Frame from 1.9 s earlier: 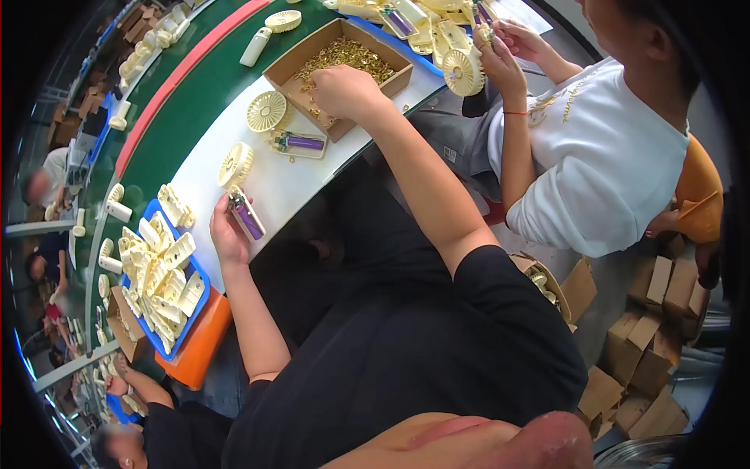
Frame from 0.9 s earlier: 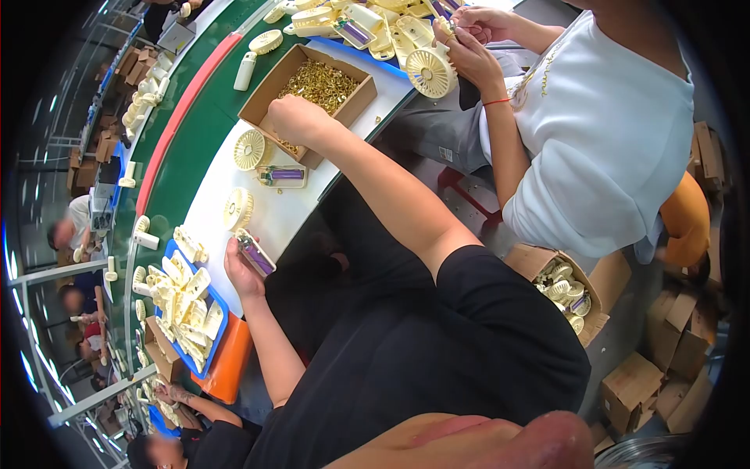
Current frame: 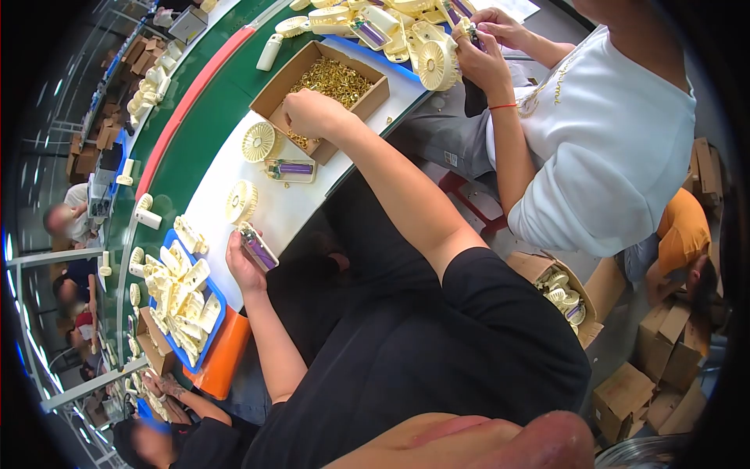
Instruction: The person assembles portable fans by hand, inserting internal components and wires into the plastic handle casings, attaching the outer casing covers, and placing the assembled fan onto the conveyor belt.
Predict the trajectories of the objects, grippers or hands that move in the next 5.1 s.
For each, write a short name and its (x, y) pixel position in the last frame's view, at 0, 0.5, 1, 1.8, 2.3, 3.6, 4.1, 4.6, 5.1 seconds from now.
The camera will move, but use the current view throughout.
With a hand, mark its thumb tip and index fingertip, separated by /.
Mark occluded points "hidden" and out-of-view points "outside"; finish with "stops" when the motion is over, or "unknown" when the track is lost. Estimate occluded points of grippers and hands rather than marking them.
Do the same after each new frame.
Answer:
cream handheld fan with open handle and purple battery: (246, 226) (246, 225) (250, 193) (248, 184) (257, 184) (259, 201) (257, 201) (251, 223) (256, 231)
left hand: (233, 233)/(247, 225) (233, 232)/(247, 223) (240, 208)/(252, 193) (252, 197)/(260, 184) (261, 199)/(265, 189) (265, 212)/(265, 196) (263, 213)/(264, 198) (253, 234)/(253, 217) (260, 241)/(258, 226)
right hand: (300, 123)/(294, 124) (303, 118)/(302, 116) (297, 125)/(301, 119) (280, 225)/(277, 224) (293, 232)/(289, 227) (298, 247)/(292, 244) (298, 250)/(290, 244) (312, 203)/(308, 198) (306, 200)/(307, 197)

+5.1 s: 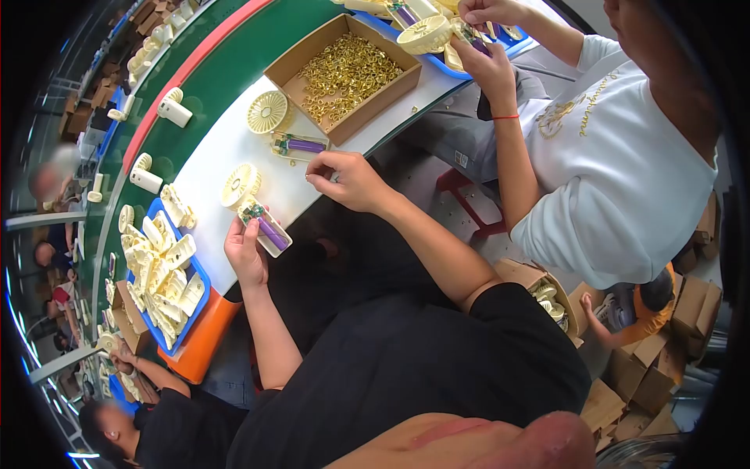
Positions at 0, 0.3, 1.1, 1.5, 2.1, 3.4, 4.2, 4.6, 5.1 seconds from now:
cream handheld fan with open handle and purple battery: (250, 208) (251, 206) (241, 192) (244, 168) (263, 181) (256, 197) (261, 195) (256, 199) (265, 200)
left hand: (254, 219)/(252, 203) (254, 217)/(253, 201) (250, 207)/(245, 187) (260, 185)/(244, 164) (275, 204)/(264, 174) (269, 221)/(257, 188) (278, 219)/(262, 186) (276, 217)/(257, 190) (279, 226)/(256, 195)
right hand: (312, 180)/(313, 177) (312, 180)/(314, 177) (301, 100)/(304, 94) (273, 188)/(269, 172) (286, 178)/(292, 179) (276, 192)/(275, 190) (279, 188)/(277, 180) (283, 207)/(270, 206) (283, 207)/(282, 201)

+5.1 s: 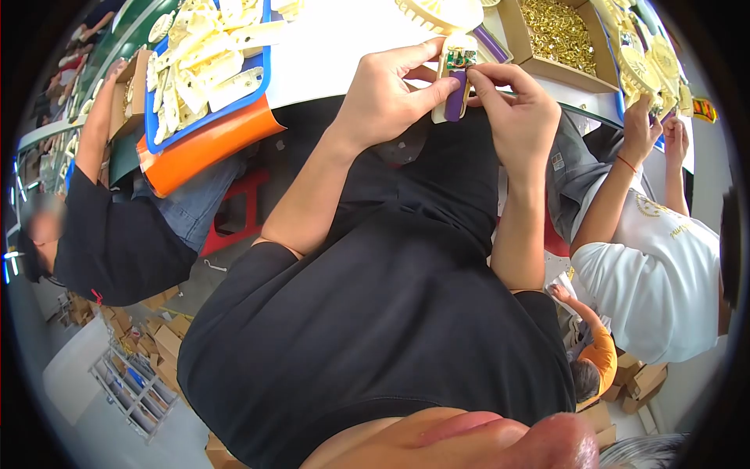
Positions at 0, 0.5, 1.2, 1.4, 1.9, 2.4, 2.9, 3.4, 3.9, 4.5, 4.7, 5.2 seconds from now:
cream handheld fan with open handle and purple battery: (458, 50) (459, 56) (449, 57) (454, 60) (456, 61) (453, 61) (450, 61) (449, 61) (444, 59) (447, 54) (444, 57) (450, 55)
left hand: (450, 84)/(450, 39) (454, 85)/(458, 52) (449, 76)/(459, 63) (450, 73)/(461, 66) (444, 75)/(462, 65) (449, 77)/(461, 65) (449, 75)/(459, 66) (447, 77)/(458, 67) (444, 75)/(454, 63) (436, 61)/(451, 58) stops
right hand: (472, 73)/(473, 68) (469, 72)/(475, 72) (461, 81)/(470, 73) (462, 83)/(472, 73) (469, 82)/(477, 69) (466, 82)/(473, 70) (464, 81)/(473, 69) (462, 83)/(470, 70) (460, 79)/(467, 67) (461, 75)/(465, 60) stops

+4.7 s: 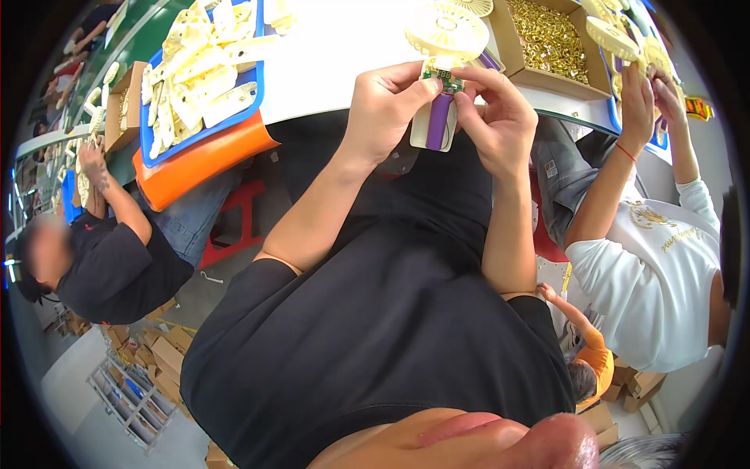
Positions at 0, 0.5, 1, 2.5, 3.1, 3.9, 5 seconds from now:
cream handheld fan with open handle and purple battery: (442, 74) (449, 73) (466, 70) (451, 51) (450, 49) (448, 41) (411, 56)
left hand: (436, 82)/(450, 75) (439, 83)/(453, 75) (461, 86)/(467, 71) (436, 61)/(447, 52) (436, 59)/(443, 46) (450, 64)/(448, 36) (418, 85)/(399, 52)
right hand: (456, 98)/(454, 71) (459, 95)/(460, 75) (478, 101)/(481, 88) (464, 76)/(469, 63) (465, 72)/(473, 59) (459, 70)/(466, 68) (430, 67)/(429, 67)

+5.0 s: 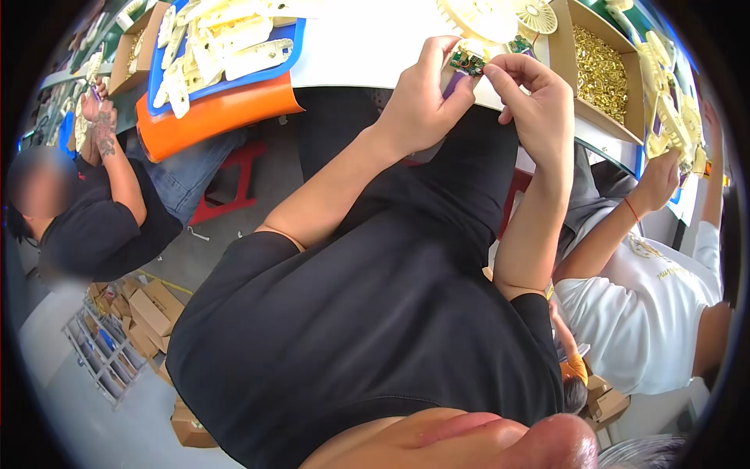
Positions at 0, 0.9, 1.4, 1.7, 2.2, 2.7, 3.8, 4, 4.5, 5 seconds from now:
cream handheld fan with open handle and purple battery: (471, 52) (448, 43) (460, 49) (461, 49) (452, 45) (462, 40) (516, 3) outside outside (549, 16)
small gold ring piece: hidden hidden hidden hidden hidden hidden hidden hidden (601, 60) (567, 44)
left hand: (471, 81)/(459, 44) (459, 68)/(444, 39) (459, 68)/(454, 39) (462, 69)/(452, 38) (458, 62)/(447, 35) (471, 61)/(465, 41) (523, 20)/(520, 9) (530, 16)/(526, 2) (534, 10)/(530, 1) (555, 38)/(548, 20)
right hand: (489, 68)/(486, 67) (471, 74)/(468, 74) (468, 75)/(471, 78) (472, 79)/(475, 79) (463, 83)/(460, 68) (484, 71)/(483, 68) (609, 85)/(611, 78) (590, 84)/(591, 80) (609, 67)/(602, 60) (575, 54)/(568, 41)

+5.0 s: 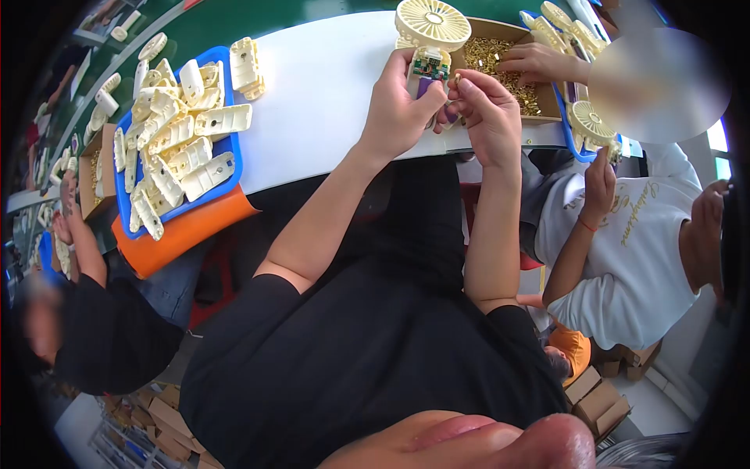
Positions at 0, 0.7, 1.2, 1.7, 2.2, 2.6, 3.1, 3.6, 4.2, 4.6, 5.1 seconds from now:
cream handheld fan with open handle and purple battery: (431, 61) (411, 84) (374, 97) (333, 103) (341, 103) (348, 104) (355, 110) (389, 126) (486, 135) (468, 117) (437, 126)
small gold ring piece: (457, 77) (431, 84) (391, 93) (347, 95) (356, 94) (362, 96) hidden hidden hidden hidden hidden
left hand: (442, 82)/(432, 64) (425, 111)/(412, 85) (388, 121)/(376, 96) (348, 124)/(329, 105) (355, 122)/(327, 101) (365, 125)/(336, 101) (372, 132)/(343, 104) (398, 163)/(378, 119) (416, 109)/(406, 106) (412, 114)/(416, 115) (412, 124)/(413, 119)
right hand: (466, 84)/(457, 73) (435, 87)/(434, 81) (395, 96)/(390, 92) (349, 101)/(345, 99) (360, 101)/(355, 97) (365, 102)/(361, 99) (365, 126)/(363, 117) (397, 148)/(400, 132) (489, 160)/(497, 140) (474, 142)/(478, 120) (445, 151)/(449, 129)

